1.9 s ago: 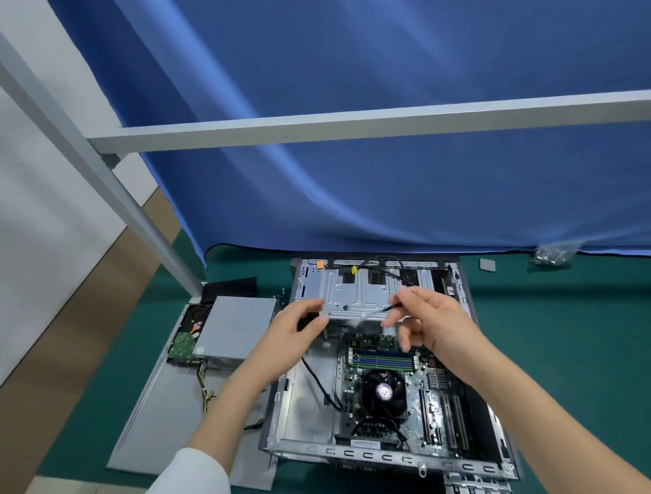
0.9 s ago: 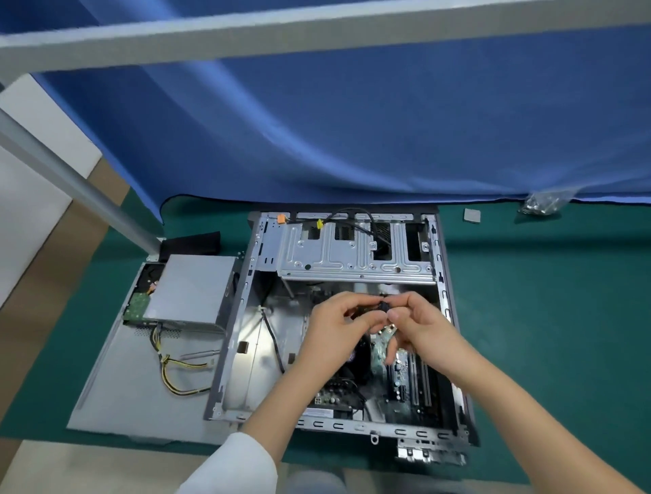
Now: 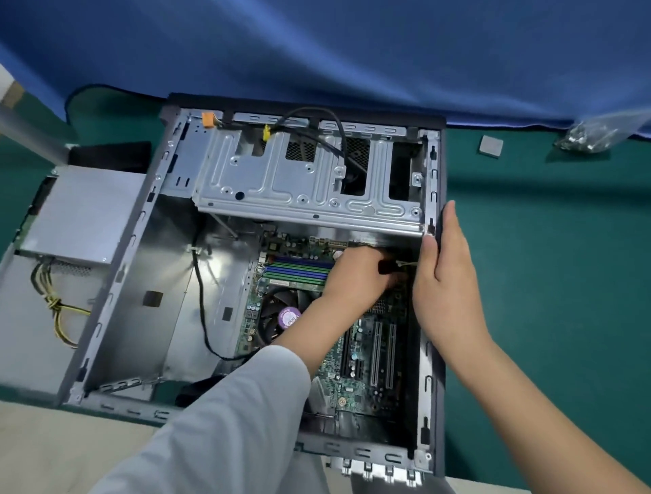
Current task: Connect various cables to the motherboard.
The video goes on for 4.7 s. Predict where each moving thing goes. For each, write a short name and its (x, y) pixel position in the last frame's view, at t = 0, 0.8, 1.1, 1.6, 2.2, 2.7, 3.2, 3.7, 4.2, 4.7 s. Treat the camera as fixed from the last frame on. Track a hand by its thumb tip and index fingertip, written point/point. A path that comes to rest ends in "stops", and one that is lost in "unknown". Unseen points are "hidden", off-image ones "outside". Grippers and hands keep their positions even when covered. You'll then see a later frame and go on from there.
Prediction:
thin black cable with white connectors: (203, 321) (218, 308) (223, 310) stops
left hand: (393, 272)/(384, 281) (389, 250)/(398, 246) (399, 256)/(409, 249) (400, 258)/(411, 242) (401, 255)/(408, 239) (401, 260)/(408, 247) (405, 258)/(407, 247) (401, 257)/(407, 246) (399, 260)/(404, 244) (397, 257)/(404, 241)

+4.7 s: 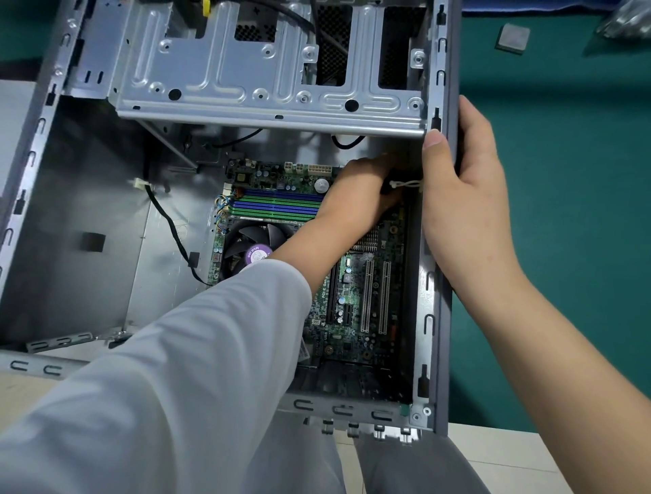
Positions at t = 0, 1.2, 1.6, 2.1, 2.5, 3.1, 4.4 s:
left hand: (393, 182)/(402, 163) (385, 188)/(404, 167) (394, 189)/(406, 166) (394, 188)/(408, 164) (386, 190)/(399, 181) (386, 192)/(395, 187) (391, 190)/(399, 178)

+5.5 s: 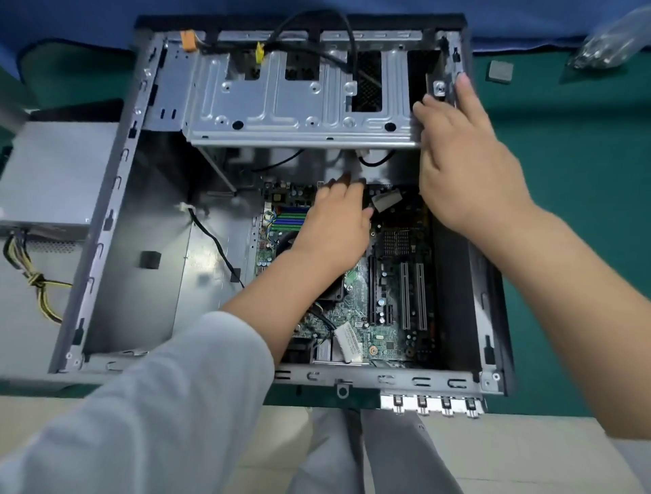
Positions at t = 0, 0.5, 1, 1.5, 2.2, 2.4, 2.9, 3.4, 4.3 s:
black cable with yellow connector: (328, 10) (328, 10) (354, 40) (407, 49) (416, 55) (416, 55) (416, 55) (416, 55) (349, 67)
black cable with orange connector: (290, 48) (290, 48) (290, 48) (342, 53) (370, 71) (367, 73) (373, 67) (373, 59) (343, 163)
left hand: (366, 206)/(356, 191) (385, 189)/(375, 159) (387, 193)/(376, 159) (399, 203)/(396, 187) (364, 183)/(354, 189) (363, 193)/(336, 150) (355, 194)/(357, 139) (350, 194)/(349, 155) (378, 189)/(364, 181)
right hand: (432, 138)/(423, 97) (434, 130)/(424, 113) (423, 124)/(414, 109) (400, 133)/(407, 112) (433, 159)/(401, 107) (438, 161)/(401, 102) (393, 154)/(395, 113) (363, 41)/(372, 56) (348, 71)/(374, 93)

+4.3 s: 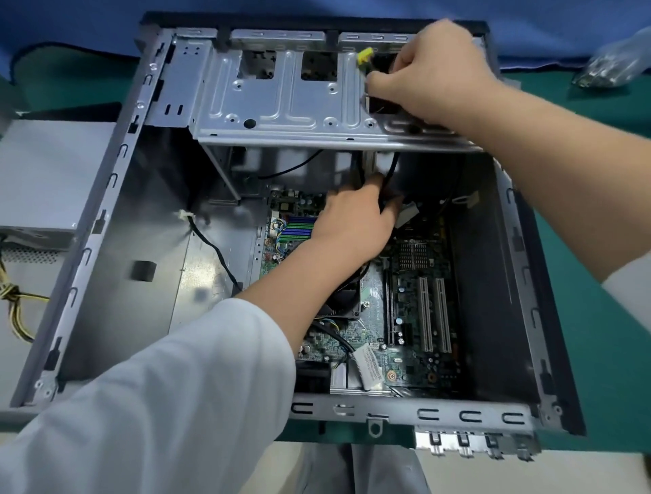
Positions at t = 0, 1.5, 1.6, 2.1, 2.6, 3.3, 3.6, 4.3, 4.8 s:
black cable with yellow connector: (370, 69) (402, 216) (384, 212) (305, 267) (306, 240) (386, 204) (399, 201) (390, 216) (415, 215)
black cable with orange connector: (358, 171) (393, 225) (369, 216) (288, 214) (306, 268) (235, 193) (257, 156) (267, 212) (267, 225)
left hand: (396, 199)/(378, 191) (403, 232)/(369, 242) (385, 221)/(361, 231) (246, 218)/(262, 200) (278, 202)/(286, 208) (208, 201)/(239, 176) (203, 189)/(243, 161) (276, 219)/(245, 177) (270, 241)/(249, 204)
right hand: (369, 73)/(394, 98) (419, 191)/(415, 176) (402, 245)/(399, 207) (299, 262)/(285, 246) (315, 238)/(292, 233) (426, 182)/(436, 181) (452, 189)/(462, 182) (421, 203)/(425, 192) (445, 198)/(457, 175)

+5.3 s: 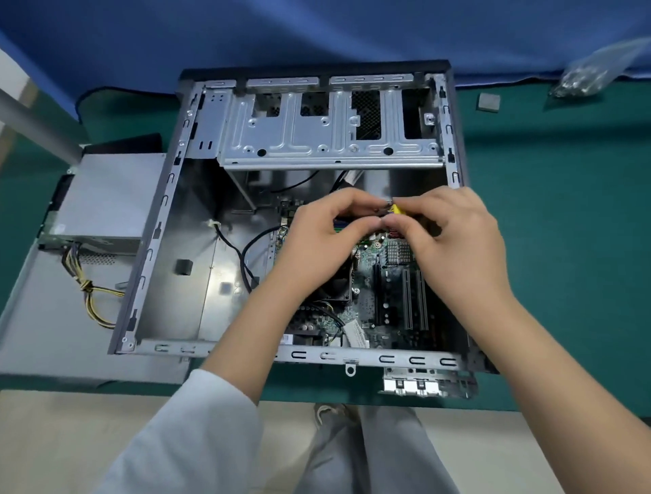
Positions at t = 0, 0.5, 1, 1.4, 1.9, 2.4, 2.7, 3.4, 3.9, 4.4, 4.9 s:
black cable with yellow connector: (391, 209) (392, 239) (334, 207) (340, 219) stops
left hand: (378, 220)/(388, 201) (403, 240)/(403, 226) (405, 223)/(410, 219) (412, 226)/(418, 222) (407, 229)/(415, 222) (411, 229)/(416, 222) (412, 228)/(418, 222) (403, 228)/(411, 226) stops
right hand: (389, 209)/(390, 202) (456, 183)/(473, 156) (463, 172)/(452, 181) (465, 171)/(452, 176) (465, 171)/(453, 173) (465, 171)/(451, 174) (464, 171)/(452, 173) (464, 172)/(450, 176) (463, 172)/(451, 171) stops

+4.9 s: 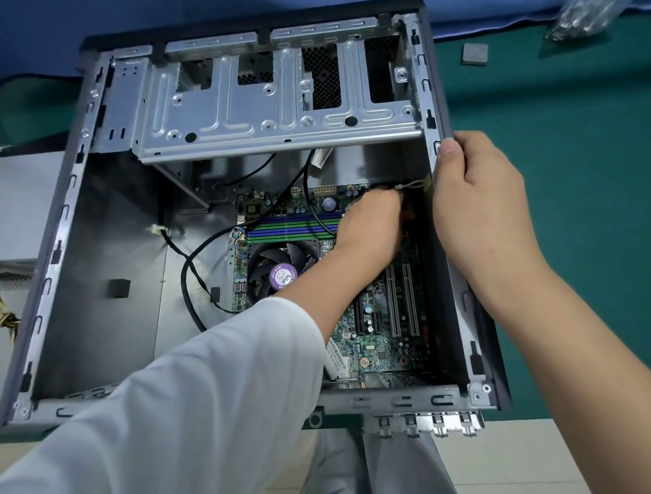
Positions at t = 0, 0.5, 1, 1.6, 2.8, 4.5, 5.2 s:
black cable with yellow connector: (313, 214) (312, 213) (318, 208) (325, 210) (321, 209) hidden (315, 190)
left hand: (384, 215)/(394, 210) (382, 217)/(392, 209) (398, 213)/(400, 226) (392, 206)/(391, 215) (390, 206)/(390, 214) unknown

